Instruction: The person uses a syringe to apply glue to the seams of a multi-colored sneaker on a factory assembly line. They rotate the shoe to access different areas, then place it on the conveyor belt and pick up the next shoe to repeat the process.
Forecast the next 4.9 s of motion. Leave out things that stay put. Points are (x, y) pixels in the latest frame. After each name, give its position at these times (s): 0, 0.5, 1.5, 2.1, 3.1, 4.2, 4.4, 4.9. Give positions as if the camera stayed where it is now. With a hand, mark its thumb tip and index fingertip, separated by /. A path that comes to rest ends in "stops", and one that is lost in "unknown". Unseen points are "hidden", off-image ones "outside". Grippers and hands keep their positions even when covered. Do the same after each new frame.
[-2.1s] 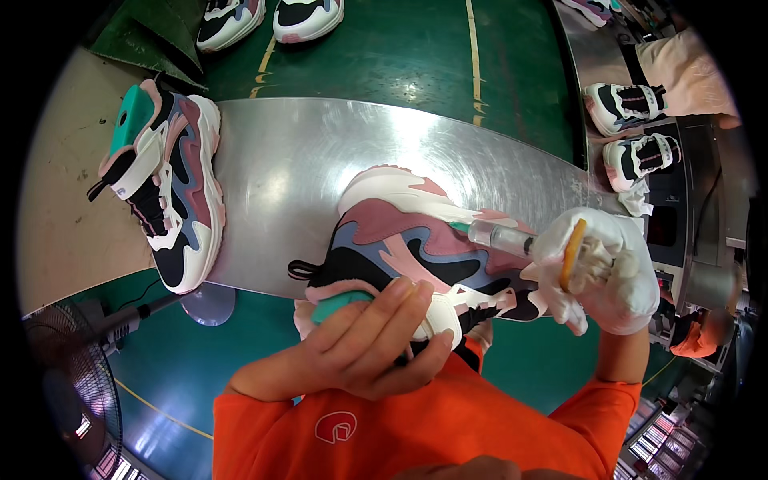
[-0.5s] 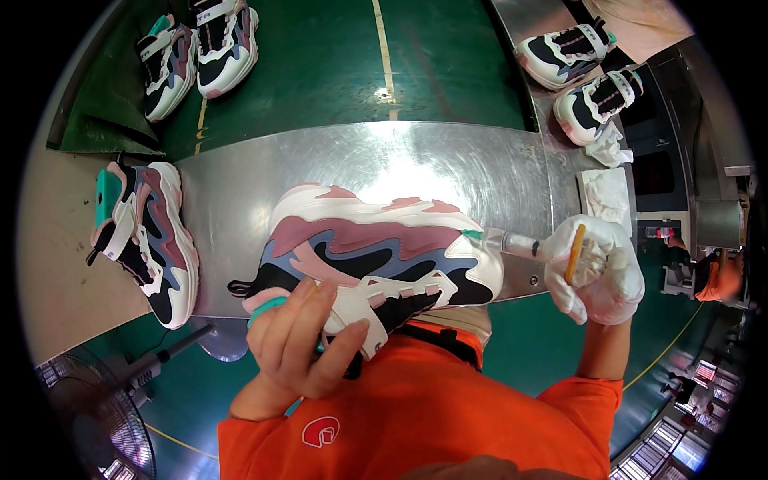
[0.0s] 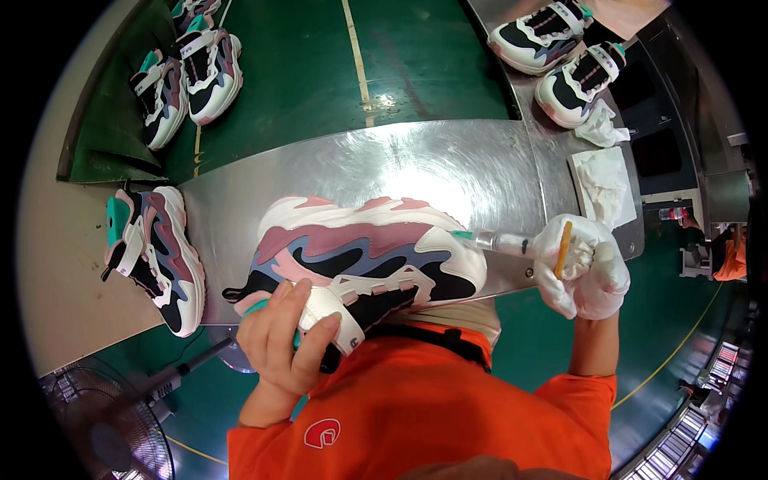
glue syringe with green tip: (509, 244) (522, 262) (519, 296) (491, 281) (473, 274) (536, 197) (512, 182) (479, 164)
multi-colored sneaker: (358, 262) (365, 266) (378, 264) (401, 243) (410, 221) (400, 259) (393, 261) (381, 250)
left hand: (328, 320)/(335, 311) (349, 330)/(331, 323) (360, 321)/(343, 308) (353, 291)/(339, 240) (374, 275)/(361, 167) (386, 190)/(394, 113) (388, 190)/(398, 111) (355, 177)/(366, 105)
right hand: (613, 275)/(533, 248) (602, 309)/(538, 269) (529, 381)/(523, 316) (464, 385)/(487, 320) (449, 363)/(466, 317) (671, 363)/(573, 222) (671, 346)/(560, 206) (680, 323)/(538, 186)

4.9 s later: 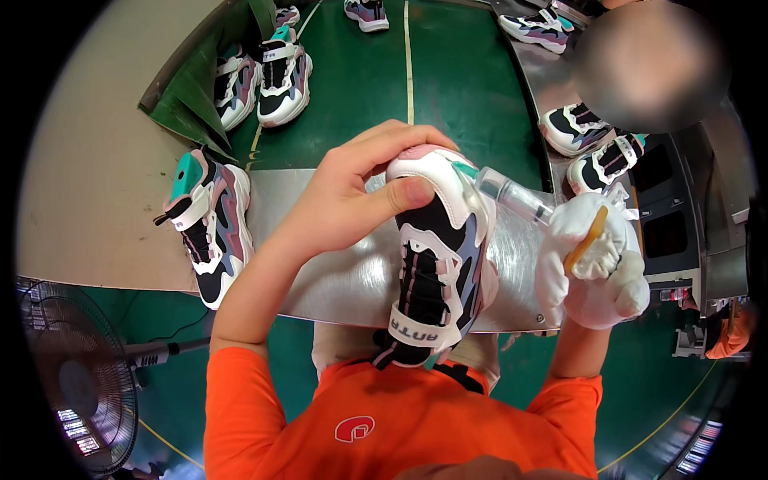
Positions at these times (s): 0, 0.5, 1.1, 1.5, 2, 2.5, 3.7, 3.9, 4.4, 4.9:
glue syringe with green tip: (518, 199) (504, 225) (493, 237) (500, 266) (512, 295) (523, 307) (513, 301) (513, 298) stops
multi-colored sneaker: (438, 252) (437, 267) (421, 265) (408, 270) (405, 266) (408, 267) (362, 240) (351, 247) (364, 275) (374, 278)
left hand: (442, 192)/(445, 150) (402, 184)/(409, 151) (377, 174)/(387, 153) (366, 171)/(379, 153) (362, 169)/(376, 152) (357, 165)/(371, 154) (331, 188)/(331, 193) (307, 207)/(308, 199) (329, 295)/(328, 282) (343, 312)/(341, 302)
right hand: (648, 304)/(551, 221) (599, 302)/(522, 240) (571, 308)/(508, 255) (576, 327)/(515, 280) (578, 346)/(529, 307) (586, 361)/(543, 322) (528, 370)/(526, 317) (523, 373)/(528, 316) (511, 377)/(521, 316) (507, 366)/(517, 314)

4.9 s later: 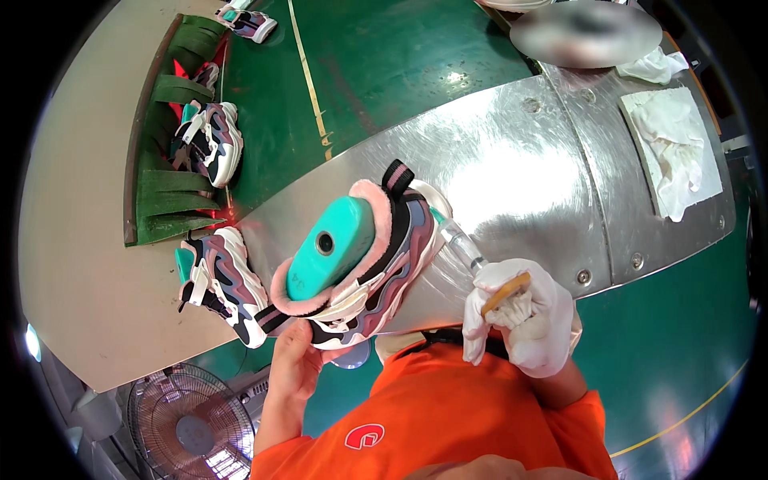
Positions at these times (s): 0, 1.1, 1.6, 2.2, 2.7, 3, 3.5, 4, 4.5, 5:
glue syringe with green tip: (464, 248) (449, 297) (679, 186) (657, 193) (653, 192) (640, 186) (331, 298) (321, 288) (311, 292) (316, 298)
multi-colored sneaker: (366, 262) (389, 264) (293, 150) (255, 133) (237, 126) stops
multi-colored sneaker: outside outside outside outside outside (291, 282) (346, 304) (342, 297) (357, 292) (356, 292)
left hand: (304, 321)/(327, 304) (345, 357)/(322, 314) (295, 161)/(259, 132) outside outside (280, 283)/(250, 259) (352, 355)/(348, 350) (348, 362)/(347, 349) (351, 362)/(352, 351) (350, 355)/(350, 348)
right hand: (490, 353)/(478, 279) (454, 392)/(458, 317) (588, 229)/(642, 191) (580, 229)/(623, 192) (583, 218)/(624, 176) (604, 233)/(625, 193) (379, 432)/(375, 296) (336, 388)/(352, 291) (289, 383)/(349, 291) (271, 393)/(363, 297)

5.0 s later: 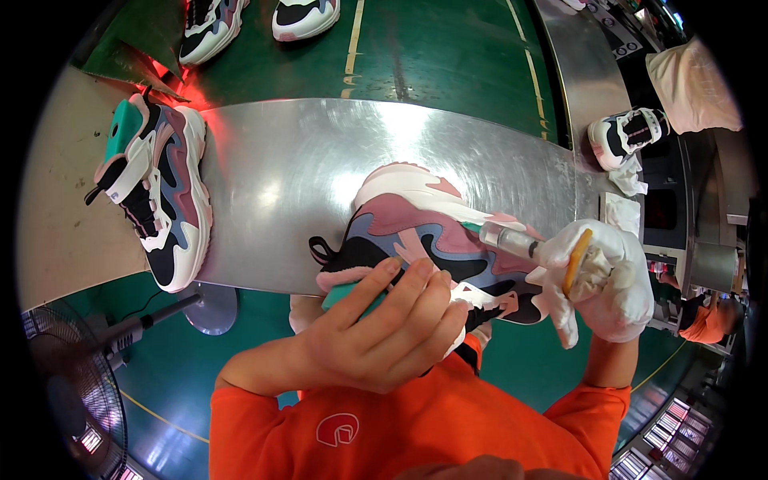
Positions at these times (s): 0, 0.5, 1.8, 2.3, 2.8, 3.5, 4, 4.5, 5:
glue syringe with green tip: (514, 241) (538, 250) (582, 278) (585, 287) (579, 298) (568, 305) (543, 291) (551, 300) (614, 251)
multi-colored sneaker: (430, 246) (435, 252) (454, 259) (456, 257) (468, 257) (485, 254) (515, 231) (502, 235) (486, 245)
left hand: (433, 315)/(451, 305) (433, 305)/(452, 303) (421, 298)/(437, 285) (422, 310)/(439, 299) (446, 318)/(452, 300) (448, 306)/(479, 278) (473, 263)/(505, 202) (470, 276)/(495, 213) (444, 306)/(489, 266)
right hand: (626, 305)/(543, 253) (633, 309)/(565, 261) (647, 327)/(593, 284) (626, 337)/(591, 294) (609, 352)/(582, 308) (554, 377)/(569, 325) (507, 381)/(531, 333) (509, 354)/(542, 317) (550, 291)/(595, 262)

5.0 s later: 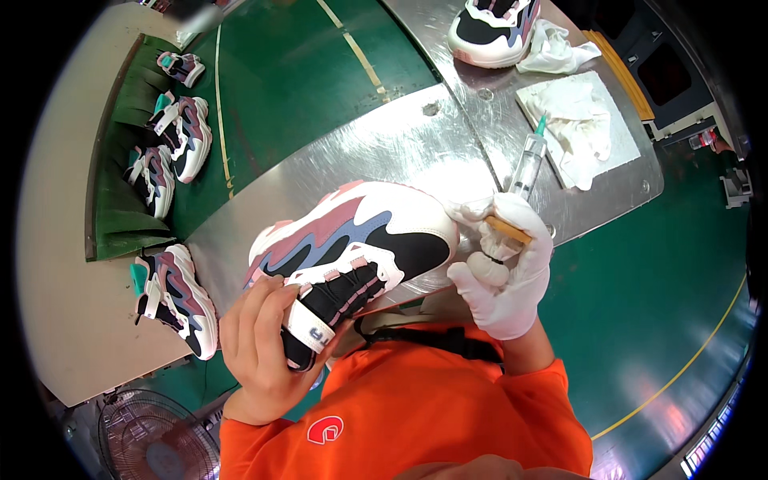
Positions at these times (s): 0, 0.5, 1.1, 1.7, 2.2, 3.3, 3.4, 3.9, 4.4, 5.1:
glue syringe with green tip: (527, 168) (535, 160) (560, 134) (571, 145) (417, 170) (192, 169) (198, 174) (249, 180) (286, 201) (373, 232)
multi-colored sneaker: (348, 254) (338, 228) (340, 252) (257, 306) (241, 261) (234, 234) (241, 230) (266, 228) (275, 231) (286, 229)
left hand: (325, 324)/(288, 289) (313, 293)/(276, 235) (415, 238)/(400, 186) (272, 283)/(197, 218) (186, 206)/(187, 145) (172, 190)/(192, 138) (174, 187)/(191, 146) (187, 186)/(209, 156) (185, 189)/(204, 159) (185, 188)/(204, 161)
right hand: (444, 272)/(492, 203) (450, 245)/(504, 184) (478, 176)/(523, 135) (511, 193)/(546, 149) (511, 287)/(470, 171) (209, 259)/(243, 163) (217, 235)/(243, 169) (294, 226)/(277, 181) (354, 249)/(317, 207) (463, 313)/(399, 252)

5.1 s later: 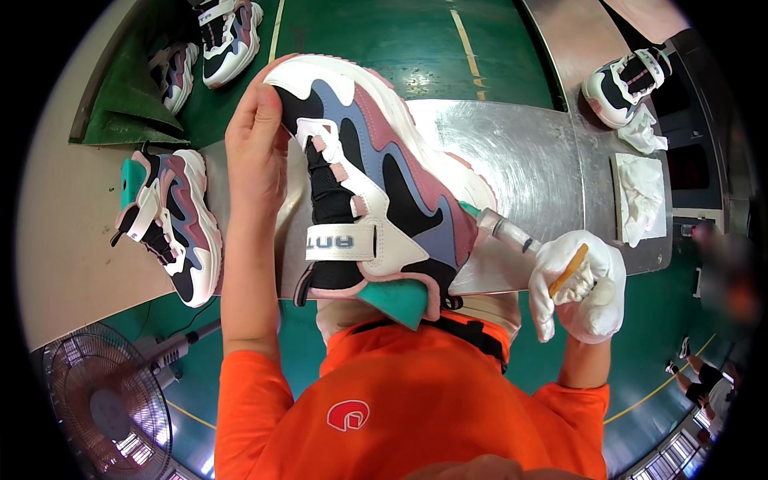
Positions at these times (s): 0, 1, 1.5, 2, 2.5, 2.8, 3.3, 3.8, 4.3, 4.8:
glue syringe with green tip: (509, 233) (508, 233) (496, 220) (489, 207) (496, 202) (499, 220) (510, 239) (582, 233) (572, 218) (543, 230)
multi-colored sneaker: (378, 186) (362, 183) (335, 167) (332, 199) (352, 210) (361, 227) (388, 223) (375, 234) (369, 287) (345, 272)
left hand: (265, 84)/(295, 63) (274, 83)/(298, 107) (259, 140)/(261, 127) (254, 232)/(261, 217) (289, 276)/(305, 269) (316, 309)/(329, 296) (345, 289)/(313, 234) (356, 293)/(304, 240) (320, 307)/(340, 257) (343, 327)/(267, 284)
right hand: (570, 326)/(541, 263) (537, 324)/(540, 261) (518, 310)/(519, 249) (500, 303)/(506, 240) (504, 296)/(503, 231) (501, 315)/(500, 248) (498, 325)/(511, 262) (544, 302)/(565, 265) (526, 310)/(532, 269) (499, 315)/(497, 280)

